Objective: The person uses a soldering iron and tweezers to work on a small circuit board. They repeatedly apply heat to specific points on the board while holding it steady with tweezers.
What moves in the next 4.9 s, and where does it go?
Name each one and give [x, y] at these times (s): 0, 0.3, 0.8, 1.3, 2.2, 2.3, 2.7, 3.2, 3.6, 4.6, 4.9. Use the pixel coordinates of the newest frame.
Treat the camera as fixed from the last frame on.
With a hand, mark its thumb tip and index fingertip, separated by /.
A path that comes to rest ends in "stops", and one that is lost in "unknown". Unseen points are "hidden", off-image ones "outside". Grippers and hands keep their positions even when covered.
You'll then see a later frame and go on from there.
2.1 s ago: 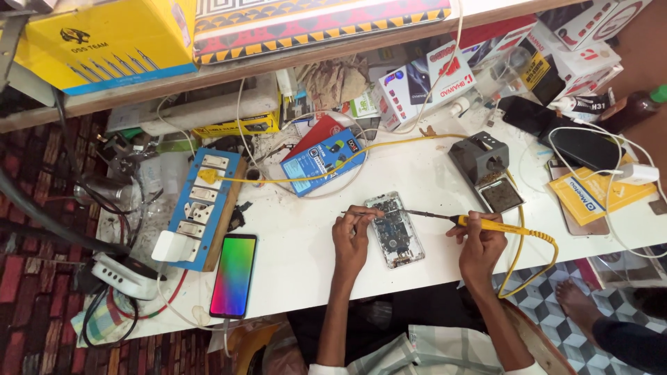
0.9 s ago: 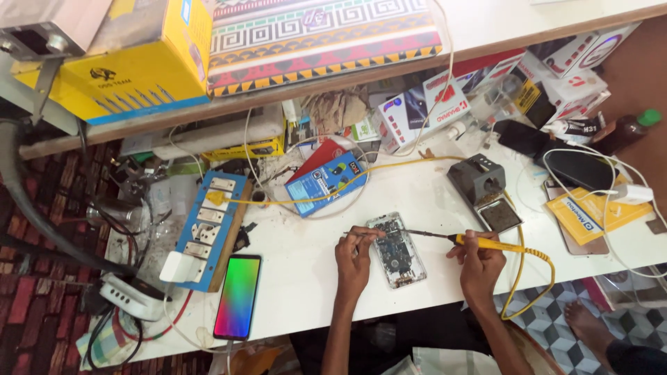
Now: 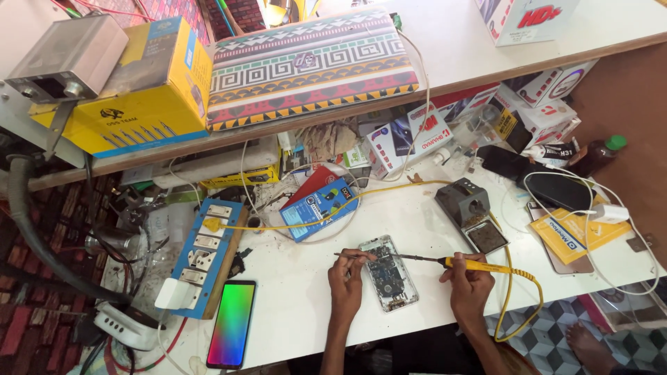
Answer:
yellow soldering iron: [459, 264] [458, 264] [459, 265] [459, 267] [457, 266] [457, 266] [456, 266] [454, 267] [469, 267] [490, 268] [488, 268]
metal tweezers: [354, 256] [354, 256] [352, 258] [354, 259] [355, 258] [355, 258] [356, 258] [356, 259] [336, 257] hidden hidden
opened phone with exposed circuit board: [389, 273] [389, 273] [389, 273] [389, 273] [389, 273] [389, 273] [389, 273] [389, 273] [389, 273] [403, 279] [399, 273]
left hand: [362, 255]/[368, 256] [363, 256]/[368, 256] [358, 255]/[364, 254] [362, 257]/[368, 258] [362, 257]/[369, 259] [362, 257]/[369, 259] [363, 257]/[369, 259] [363, 258]/[370, 260] [344, 254]/[349, 248] [390, 278]/[394, 249] [396, 301]/[376, 270]
right hand: [458, 255]/[454, 263] [458, 255]/[454, 263] [457, 256]/[455, 264] [458, 257]/[456, 264] [456, 257]/[451, 264] [455, 258]/[451, 265] [455, 257]/[451, 264] [453, 258]/[450, 266] [472, 259]/[469, 262] [495, 259]/[488, 265] [494, 259]/[486, 269]

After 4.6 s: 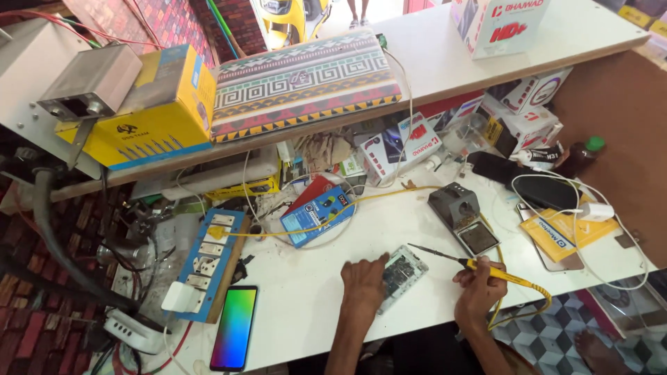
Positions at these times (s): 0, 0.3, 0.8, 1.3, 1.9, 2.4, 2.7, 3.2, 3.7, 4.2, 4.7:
yellow soldering iron: [479, 268] [478, 268] [474, 280] [468, 272] [472, 273] [468, 270] [463, 268] [465, 265] [467, 263] stops
left hand: [383, 278]/[386, 250] [390, 301]/[371, 272] [375, 267]/[373, 257] [379, 288]/[358, 269] [373, 292]/[360, 270] [358, 255]/[364, 241] [366, 248]/[374, 241] [360, 248]/[370, 245] [358, 255]/[374, 254] [358, 256]/[370, 254] [367, 260]/[376, 258]
right hand: [484, 258]/[477, 265] [483, 258]/[476, 268] [479, 270]/[478, 277] [471, 260]/[467, 271] [478, 262]/[476, 271] [472, 258]/[467, 268] [467, 256]/[460, 267] [467, 255]/[461, 264] [470, 253]/[463, 261] stops

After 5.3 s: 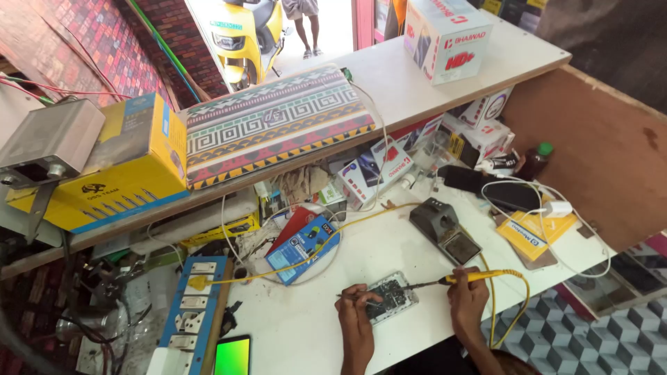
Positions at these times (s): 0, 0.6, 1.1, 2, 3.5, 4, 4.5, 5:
left hand: [360, 296]/[365, 297] [356, 293]/[368, 289] [355, 291]/[362, 283] [365, 298]/[371, 290] [367, 296]/[371, 296] stops

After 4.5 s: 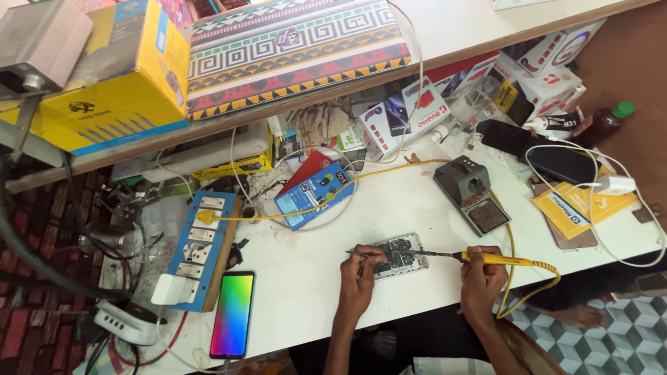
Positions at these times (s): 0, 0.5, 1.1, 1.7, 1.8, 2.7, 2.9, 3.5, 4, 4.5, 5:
left hand: [374, 254]/[380, 254] [374, 253]/[380, 253] [372, 252]/[380, 252] [373, 252]/[381, 254] [372, 251]/[380, 253] [372, 251]/[380, 253] [371, 249]/[378, 251] [372, 244]/[380, 248] [368, 239]/[377, 241] [375, 247]/[381, 247] [376, 250]/[382, 249]

